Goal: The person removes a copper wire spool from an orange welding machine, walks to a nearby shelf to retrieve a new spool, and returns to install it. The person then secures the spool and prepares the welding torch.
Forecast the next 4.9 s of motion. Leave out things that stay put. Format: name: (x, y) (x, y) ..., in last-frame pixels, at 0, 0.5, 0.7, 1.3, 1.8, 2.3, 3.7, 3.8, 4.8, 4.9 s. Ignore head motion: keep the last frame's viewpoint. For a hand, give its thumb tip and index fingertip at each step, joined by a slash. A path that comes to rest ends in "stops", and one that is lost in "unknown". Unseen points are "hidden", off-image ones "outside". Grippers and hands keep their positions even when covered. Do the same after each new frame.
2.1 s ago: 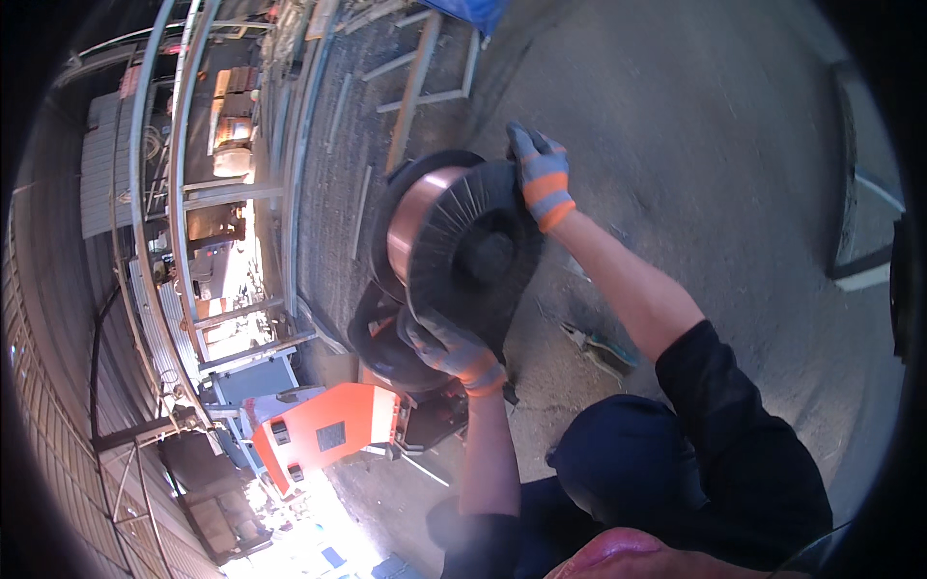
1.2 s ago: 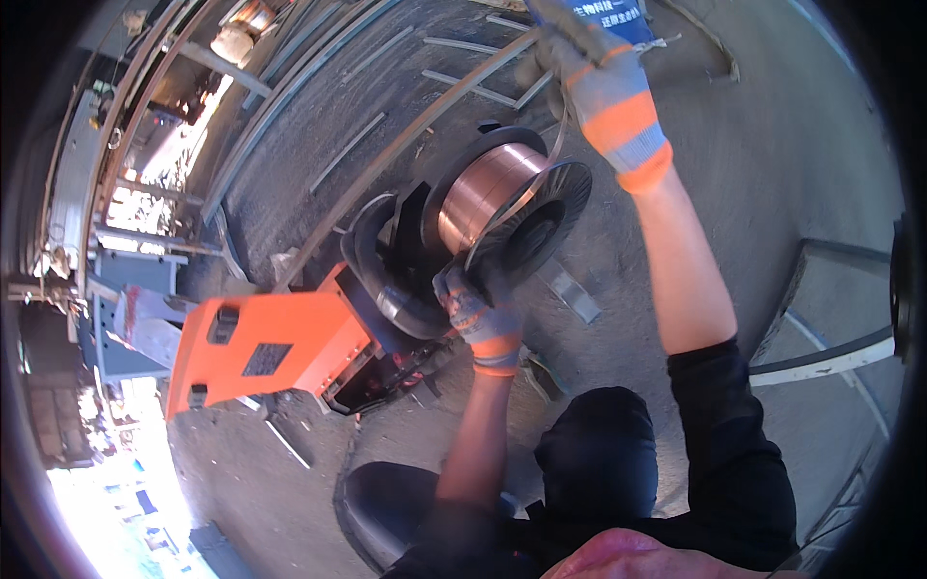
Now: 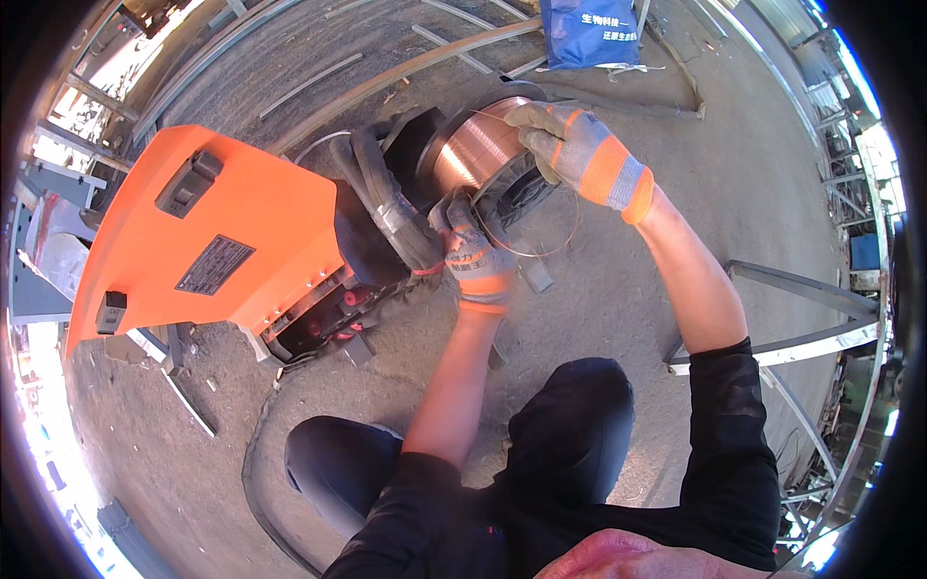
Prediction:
black spool of copper wire: (487, 156) (480, 155) (489, 157) (507, 146) (514, 141) (502, 154) (523, 184) stops
left hand: (488, 212)/(468, 191) (489, 210)/(467, 190) (491, 208)/(470, 192) (502, 213)/(477, 188) (512, 206)/(465, 178) (530, 213)/(466, 173) (348, 160)/(364, 161) (345, 153)/(362, 156) (349, 121)/(359, 121) (345, 121)/(358, 123)
right hand: (527, 135)/(509, 121) (502, 132)/(506, 111) (480, 105)/(492, 77) (435, 78)/(433, 70) outside outside/(623, 5) (449, 232)/(428, 227) (447, 236)/(427, 233) (460, 282)/(451, 270) (460, 282)/(451, 269)

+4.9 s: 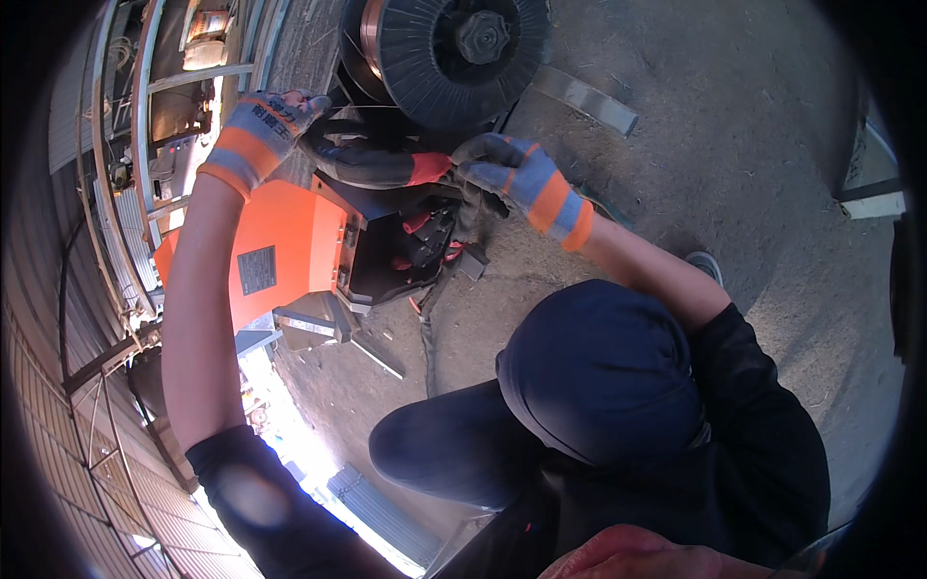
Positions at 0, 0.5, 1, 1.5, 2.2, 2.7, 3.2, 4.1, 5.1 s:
black spool of copper wire: (449, 46) (449, 46) (449, 46) (418, 44) (436, 15) (454, 17) (456, 14) (466, 4) (448, 20)
left hand: (298, 114)/(314, 103) (305, 113)/(328, 101) (367, 108)/(380, 86) (427, 93)/(392, 74) (396, 26)/(411, 40) (396, 21)/(408, 15) (401, 22)/(393, 19) (408, 17)/(419, 11) (416, 31)/(417, 27)
right hand: (467, 170)/(455, 162) (465, 160)/(460, 146) (472, 137)/(477, 120) (345, 47)/(374, 53) (277, 33)/(278, 27) (402, 7)/(374, 32) outside/(383, 2) outside (381, 17)/(348, 11)

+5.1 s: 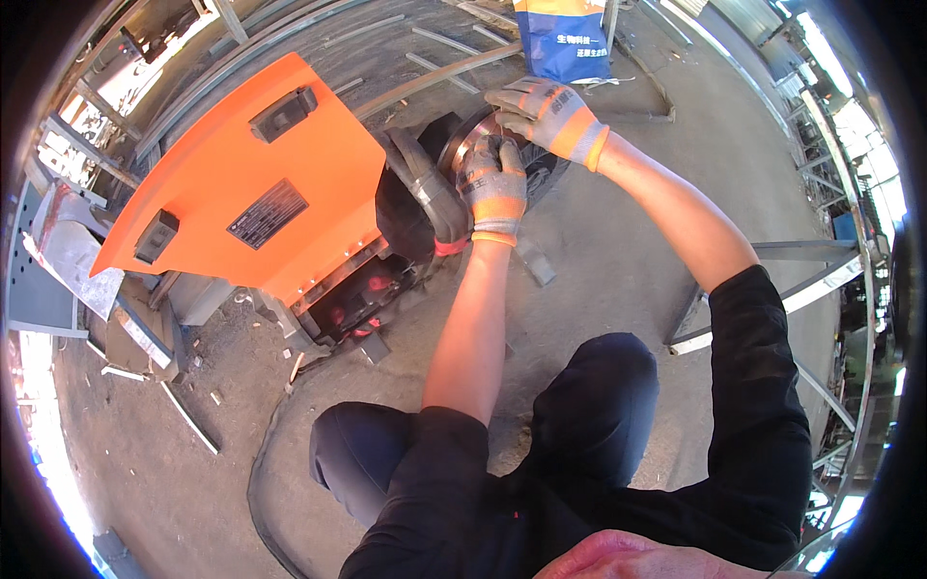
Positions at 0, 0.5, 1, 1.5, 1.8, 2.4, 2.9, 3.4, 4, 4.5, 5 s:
black spool of copper wire: (507, 152) (513, 153) (517, 152) (517, 160) (522, 162) (534, 171) (518, 160) (513, 169) stops
black spool retaining cap: hidden hidden hidden (541, 181) (526, 180) (504, 179) (505, 174) (501, 177) (533, 182) (533, 182) (547, 187)
left hand: (505, 147)/(499, 143) (534, 157)/(477, 131) (534, 153)/(485, 130) (509, 149)/(488, 134) (524, 180)/(494, 134) (507, 164)/(494, 134) (479, 160)/(476, 136) (487, 150)/(477, 124) (483, 152)/(472, 133) (457, 161)/(468, 130) (465, 151)/(476, 136)
right hand: (508, 124)/(491, 98) (516, 131)/(503, 125) (518, 135)/(492, 128) (502, 136)/(484, 125) (527, 199)/(524, 165) (519, 199)/(510, 199) (495, 172)/(514, 169) (491, 193)/(519, 163) (548, 206)/(561, 176) (548, 196)/(553, 177) (522, 196)/(553, 166)

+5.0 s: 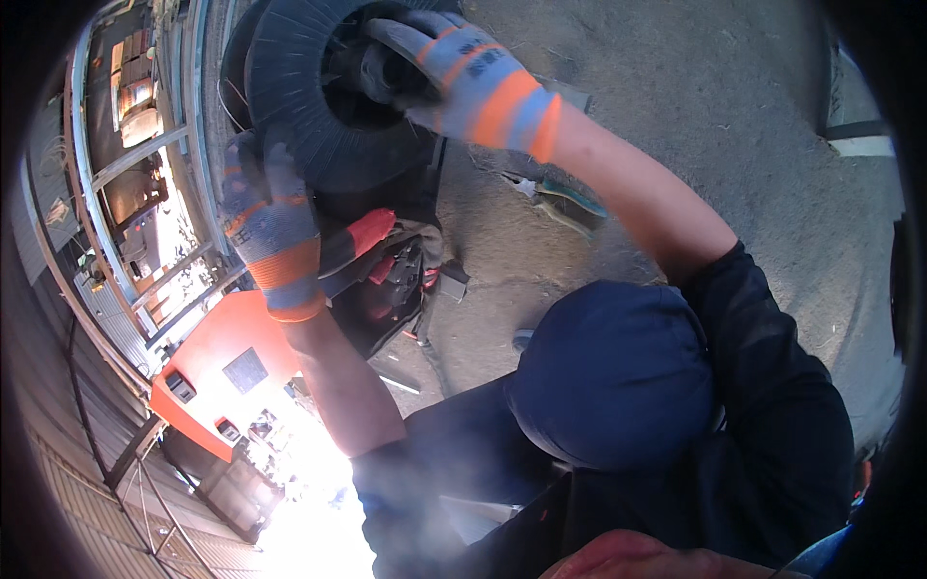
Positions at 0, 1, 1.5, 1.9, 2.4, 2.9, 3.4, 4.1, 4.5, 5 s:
black spool of copper wire: (348, 81) (342, 85) (356, 79) (357, 68) (398, 76) (451, 102) (493, 125) (592, 243) (615, 309) (494, 578)
black spool retaining cap: (391, 72) (427, 45) (657, 109) (646, 99) (632, 86) stops
left hand: (278, 158)/(267, 133) (293, 150)/(280, 127) (304, 133)/(273, 128) (328, 125)/(276, 124) (373, 144)/(316, 122) (385, 184)/(397, 159) (462, 240)/(434, 230) (530, 373)/(516, 377) (565, 409)/(543, 410) outside
right hand: (388, 106)/(381, 24) (396, 86)/(397, 16) (643, 119)/(645, 78) (423, 2)/outside outside (570, 26)/(551, 17) (601, 91)/(593, 68) (681, 190)/(672, 185) (691, 308)/(693, 270) outside/(658, 578)

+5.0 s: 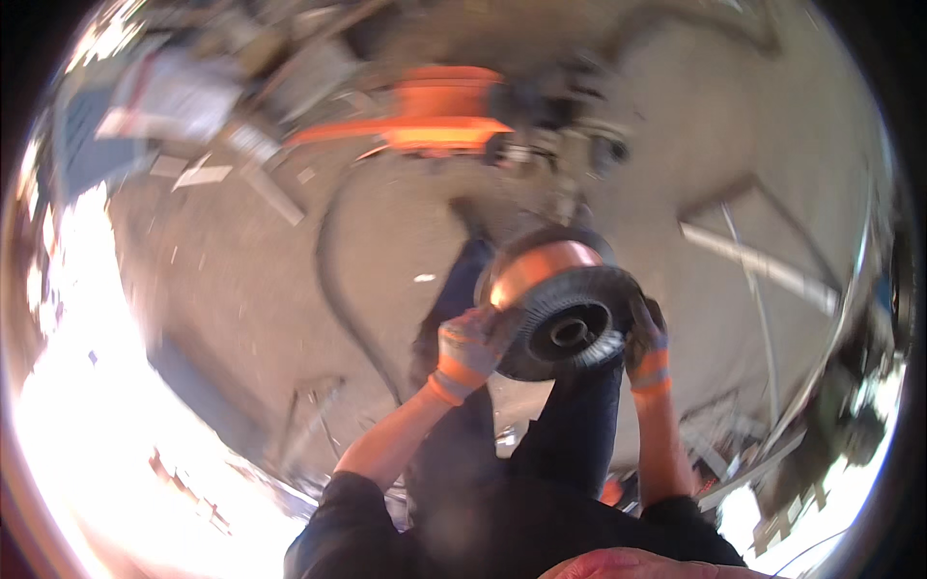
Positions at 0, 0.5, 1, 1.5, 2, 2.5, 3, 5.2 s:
black spool of copper wire: (556, 304) (408, 400) (184, 390) (145, 393) (153, 412) (201, 455) (255, 495) (431, 557)
left hand: (513, 327)/(499, 322) (325, 513)/(328, 487) (194, 479)/(203, 467) (150, 450)/(156, 443) (161, 451)/(167, 449) (213, 483)/(214, 478) (259, 520)/(263, 517) (440, 570)/(441, 568)
right hand: (635, 307)/(631, 298) (448, 429)/(390, 392) (150, 369)/(140, 368) (118, 377)/(117, 383) (132, 406)/(134, 407) (179, 460)/(183, 463) (238, 502)/(242, 502) (420, 566)/(422, 567)

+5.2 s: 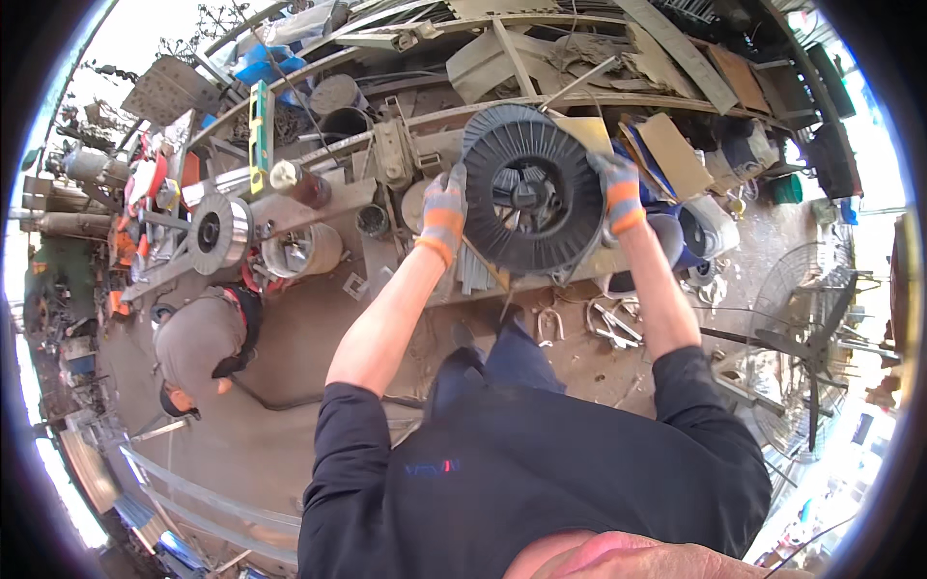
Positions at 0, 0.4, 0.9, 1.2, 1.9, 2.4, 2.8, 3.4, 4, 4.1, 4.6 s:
black spool of copper wire: (529, 191) (515, 152) (545, 147) (506, 139) stops
gray spool of silver wire: (220, 236) (220, 236) (220, 236) (220, 236) (220, 236) (220, 236) (220, 236) (202, 243) (267, 381) (291, 423) (425, 538)
left hand: (465, 185)/(466, 185) (458, 137)/(457, 134) (401, 262)/(397, 248) (275, 338)/(282, 339) (240, 349)/(258, 346) (220, 308)/(237, 308) (191, 247)/(201, 243) (182, 239)/(183, 226) (246, 338)/(251, 344) (282, 369)/(292, 380) (388, 563)/(394, 573)
right hand: (592, 183)/(588, 166) (553, 104)/(551, 102) (586, 107)/(575, 95) (462, 186)/(460, 165) (303, 318)/(312, 313) (288, 324)/(295, 318) (266, 262)/(271, 261) (230, 255)/(234, 249) (290, 435)/(301, 431) (297, 462)/(311, 460) (427, 526)/(439, 508)

